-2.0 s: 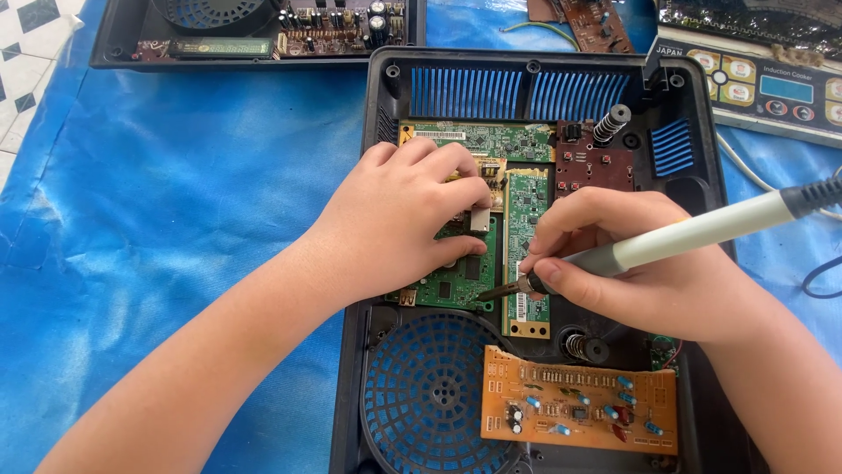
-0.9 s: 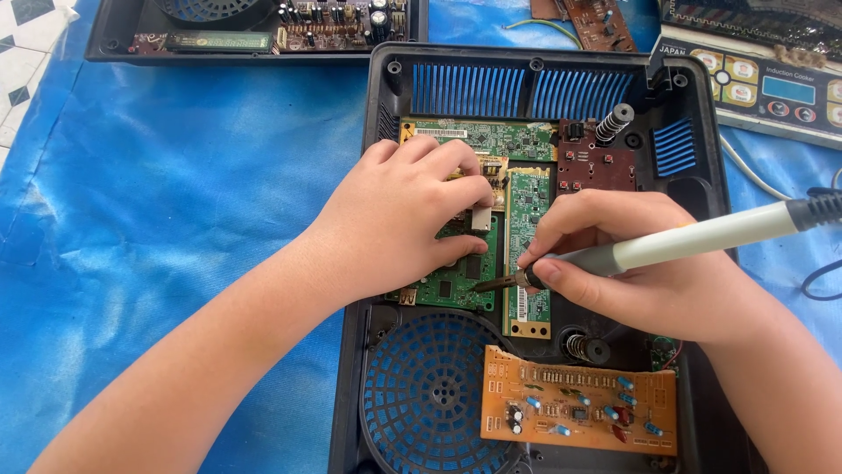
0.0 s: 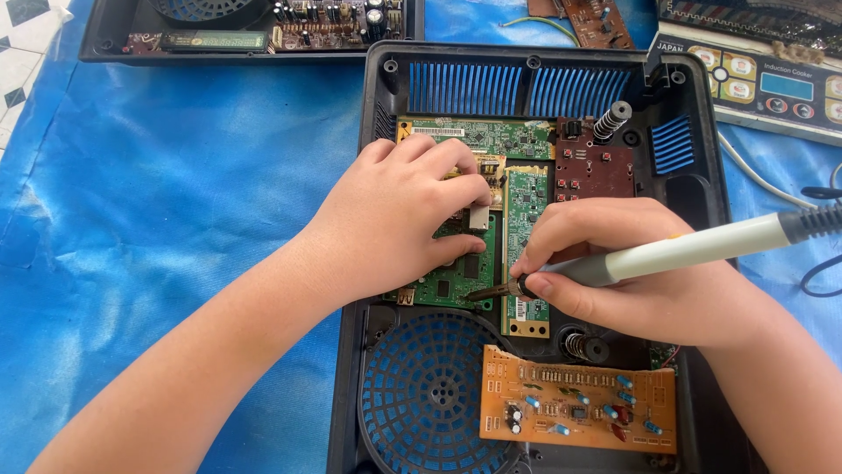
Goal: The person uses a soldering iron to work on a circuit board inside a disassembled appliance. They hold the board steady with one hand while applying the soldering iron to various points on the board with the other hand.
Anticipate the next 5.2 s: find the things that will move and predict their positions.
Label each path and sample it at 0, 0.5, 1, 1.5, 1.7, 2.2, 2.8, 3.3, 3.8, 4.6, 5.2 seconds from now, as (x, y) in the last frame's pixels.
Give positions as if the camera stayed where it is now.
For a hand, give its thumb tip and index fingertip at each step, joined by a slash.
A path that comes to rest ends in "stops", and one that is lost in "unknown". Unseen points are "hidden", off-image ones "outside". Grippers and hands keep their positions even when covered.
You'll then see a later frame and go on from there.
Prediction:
white and gray soldering iron: (664, 255) (665, 255) (672, 243) (672, 247) (670, 242) (671, 240) (670, 247) (675, 243) (675, 244) (677, 242) (625, 301)
right hand: (530, 282)/(528, 279) (532, 281)/(534, 284) (545, 265)/(546, 264) (541, 267)/(545, 269) (543, 265)/(546, 264) (543, 264)/(546, 259) (543, 267)/(538, 262) (545, 266)/(545, 260) (544, 263)/(539, 265) (547, 260)/(548, 264) (506, 322)/(494, 319)

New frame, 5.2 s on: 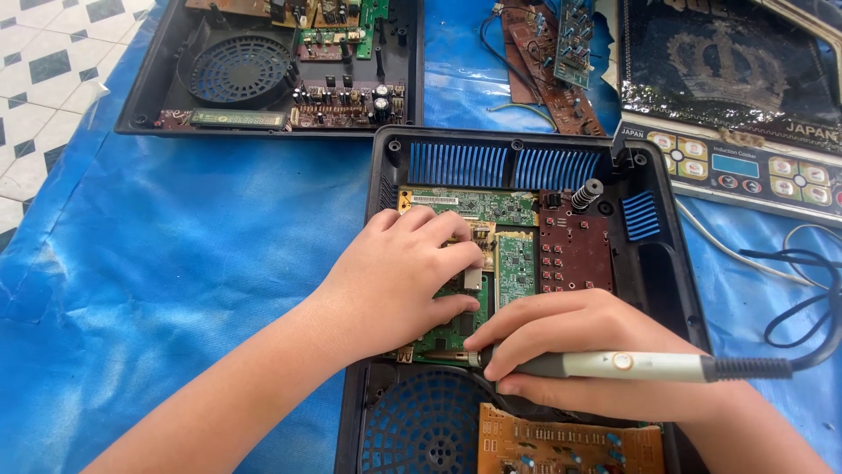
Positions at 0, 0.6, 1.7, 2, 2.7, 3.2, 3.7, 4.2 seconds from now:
white and gray soldering iron: (605, 365) (595, 369) (597, 369) (599, 363) (606, 357) (607, 347) stops
left hand: (472, 304)/(473, 267) (473, 303)/(469, 268) (474, 305)/(471, 267) (472, 305)/(471, 268) (472, 306)/(472, 267) (466, 303)/(471, 267) (466, 296)/(471, 266) (478, 284)/(473, 269)
right hand: (501, 383)/(490, 380) (499, 386)/(482, 386) (503, 395)/(478, 388) (503, 385)/(479, 381) (502, 388)/(493, 381) (504, 368)/(491, 357) (506, 359)/(491, 352) (506, 354)/(488, 345)

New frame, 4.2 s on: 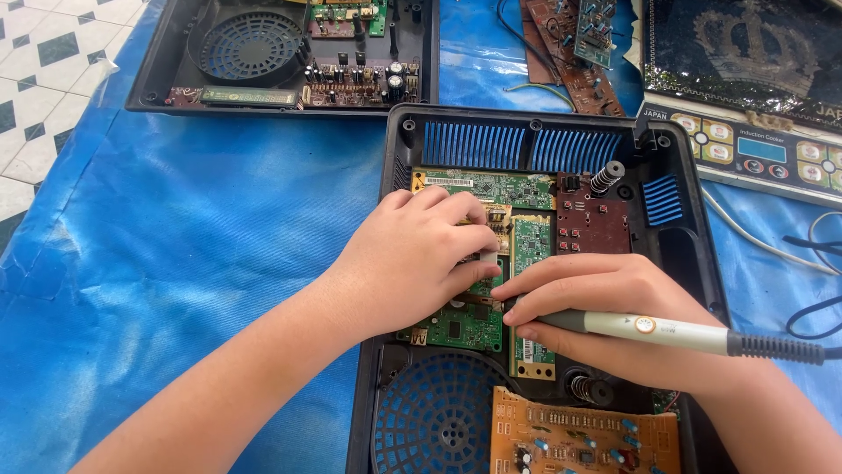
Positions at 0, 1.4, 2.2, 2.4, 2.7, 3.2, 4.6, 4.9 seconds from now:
white and gray soldering iron: (630, 327) (633, 330) (633, 337) (631, 335) (631, 335) (617, 334) (639, 337) (644, 344)
left hand: (494, 267)/(488, 252) (491, 276)/(471, 259) stops
right hand: (524, 335)/(506, 326) (524, 342)/(509, 335) (522, 357)/(508, 349) (522, 353)/(509, 345) (523, 351)/(506, 341) (520, 364)/(486, 334) (525, 349)/(508, 329) (525, 342)/(513, 333)

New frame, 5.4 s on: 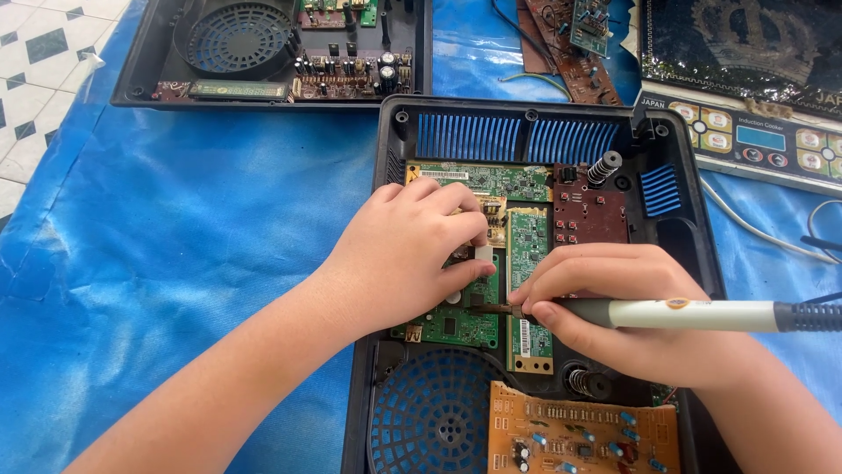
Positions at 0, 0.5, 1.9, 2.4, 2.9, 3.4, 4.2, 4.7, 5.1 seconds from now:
white and gray soldering iron: (660, 315) (660, 303) (636, 300) (634, 309) (638, 316) (657, 315) (625, 330) (624, 332) (620, 337)
right hand: (535, 308)/(530, 317) (536, 298)/(528, 308) (523, 318)/(506, 295) (520, 329)/(505, 310) (519, 336)/(508, 321) (529, 319)/(525, 321) (515, 344)/(492, 314) (515, 342)/(490, 313) (517, 333)/(496, 326)

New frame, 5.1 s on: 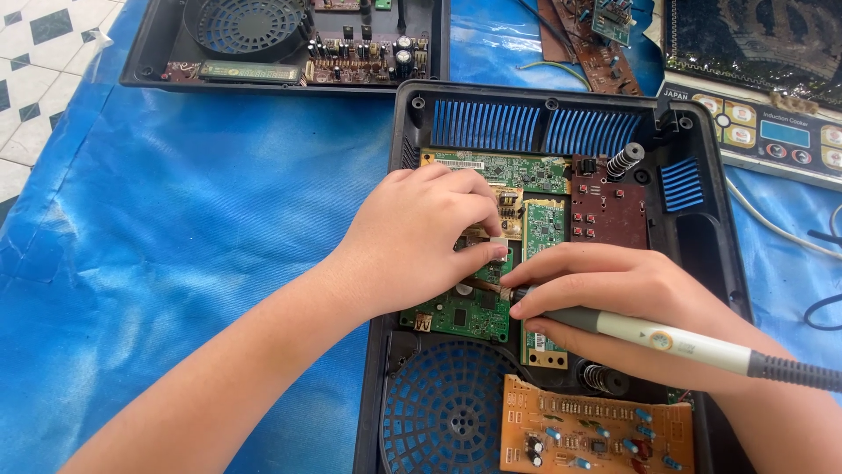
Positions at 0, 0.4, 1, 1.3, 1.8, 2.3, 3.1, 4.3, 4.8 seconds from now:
white and gray soldering iron: (646, 333) (629, 351) (609, 361) (611, 354) (616, 353) (612, 356) (627, 331) (665, 361) (651, 384)
left hand: (503, 248)/(489, 240) (477, 224)/(494, 230) (501, 245)/(490, 232) (501, 244)/(500, 239) (499, 241)/(506, 238) stops
right hand: (536, 327)/(515, 319) (526, 338)/(494, 327) (532, 347)/(482, 320) (525, 344)/(480, 318) (520, 345)/(479, 324) (518, 343)/(487, 321) (523, 335)/(488, 313) (552, 306)/(547, 304) (541, 326)/(538, 317)

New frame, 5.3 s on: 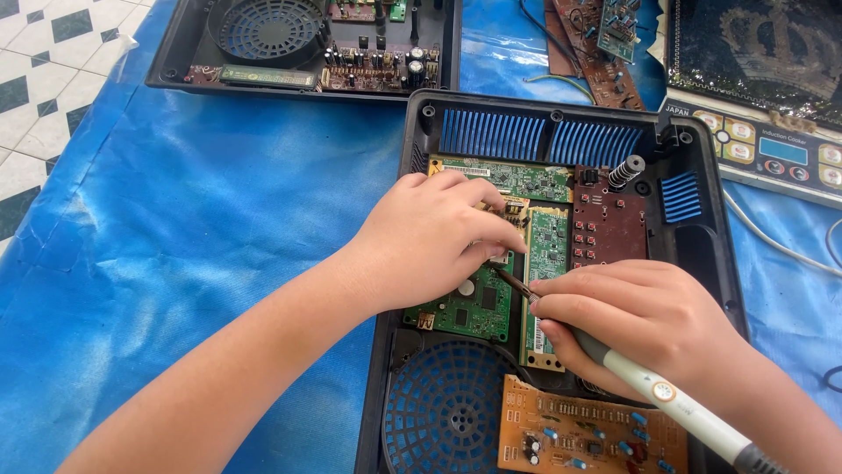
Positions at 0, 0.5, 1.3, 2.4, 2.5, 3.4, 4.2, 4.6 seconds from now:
white and gray soldering iron: (646, 382) (654, 387) (653, 373) (615, 382) (614, 386) (616, 381) (626, 371) (627, 372)
left hand: (500, 243)/(521, 252) (501, 247)/(509, 252) (502, 244)/(512, 251) (504, 239)/(514, 243) (504, 238)/(514, 244) (502, 238)/(517, 243) (473, 212)/(496, 241) (472, 228)/(496, 243)
right hand: (545, 327)/(540, 316) (548, 330)/(544, 316) (555, 315)/(546, 309) (531, 334)/(517, 313) (531, 334)/(520, 315) (530, 333)/(519, 314) (533, 325)/(517, 304) (533, 325)/(518, 304)

